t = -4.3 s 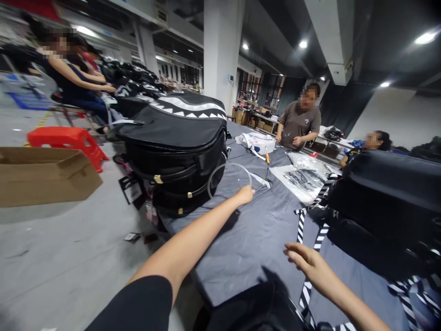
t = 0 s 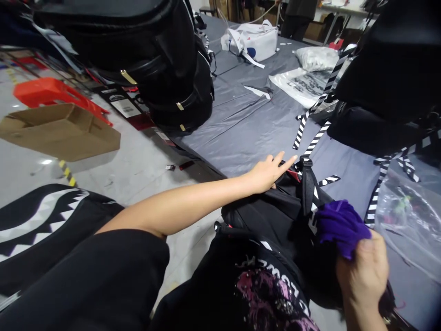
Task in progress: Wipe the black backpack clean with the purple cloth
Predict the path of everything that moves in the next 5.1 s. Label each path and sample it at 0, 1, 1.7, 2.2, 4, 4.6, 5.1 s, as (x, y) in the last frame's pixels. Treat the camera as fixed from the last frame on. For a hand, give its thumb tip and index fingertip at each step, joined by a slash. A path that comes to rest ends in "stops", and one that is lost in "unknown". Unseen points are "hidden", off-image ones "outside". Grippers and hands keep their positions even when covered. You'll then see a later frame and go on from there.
purple cloth: (342, 227) hidden (301, 178) (308, 178) (298, 179) stops
black backpack with red lining: (293, 225) (287, 217) (257, 199) (260, 204) (259, 193) (254, 197) (261, 204)
left hand: (271, 184)/(297, 157) (262, 176)/(289, 152) (264, 183)/(289, 151) (265, 183)/(290, 152) (266, 183)/(291, 155) (272, 183)/(287, 163) (270, 182)/(289, 155)

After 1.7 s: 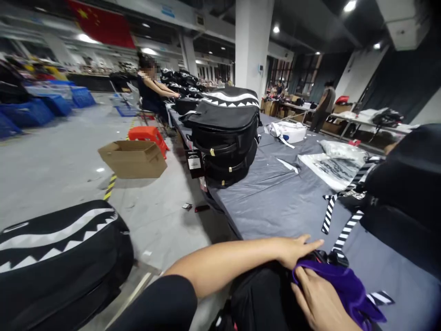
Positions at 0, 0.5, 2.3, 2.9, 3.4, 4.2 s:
purple cloth: (341, 287) (349, 290) (332, 282) (335, 283) (338, 283) (383, 284)
black backpack with red lining: (279, 299) (283, 309) (282, 288) (274, 292) (283, 308) outside
left hand: (293, 277)/(323, 242) (294, 277)/(325, 245) (295, 278)/(326, 248) (304, 281)/(322, 258) (300, 278)/(324, 247) (302, 274)/(320, 249)
right hand: (298, 283)/(295, 285) (302, 292)/(302, 293) (303, 306)/(297, 285) unknown

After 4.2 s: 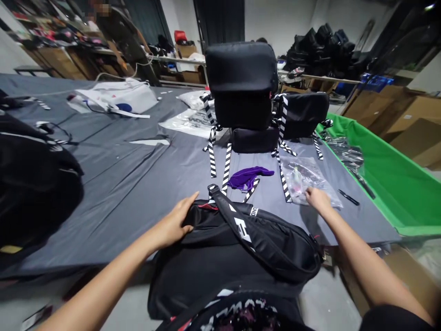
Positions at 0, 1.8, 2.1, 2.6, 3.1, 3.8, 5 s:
black backpack with red lining: (231, 253) (236, 251) (228, 263) (228, 263) (225, 261) (212, 243) (188, 235)
small black and pink card: hidden hidden (225, 230) (195, 256) hidden hidden hidden
left hand: (192, 222)/(198, 193) (189, 221)/(193, 192) (194, 234)/(204, 233) (190, 260)/(187, 253) (175, 262)/(177, 250) (187, 254)/(159, 234) (190, 254)/(162, 232)

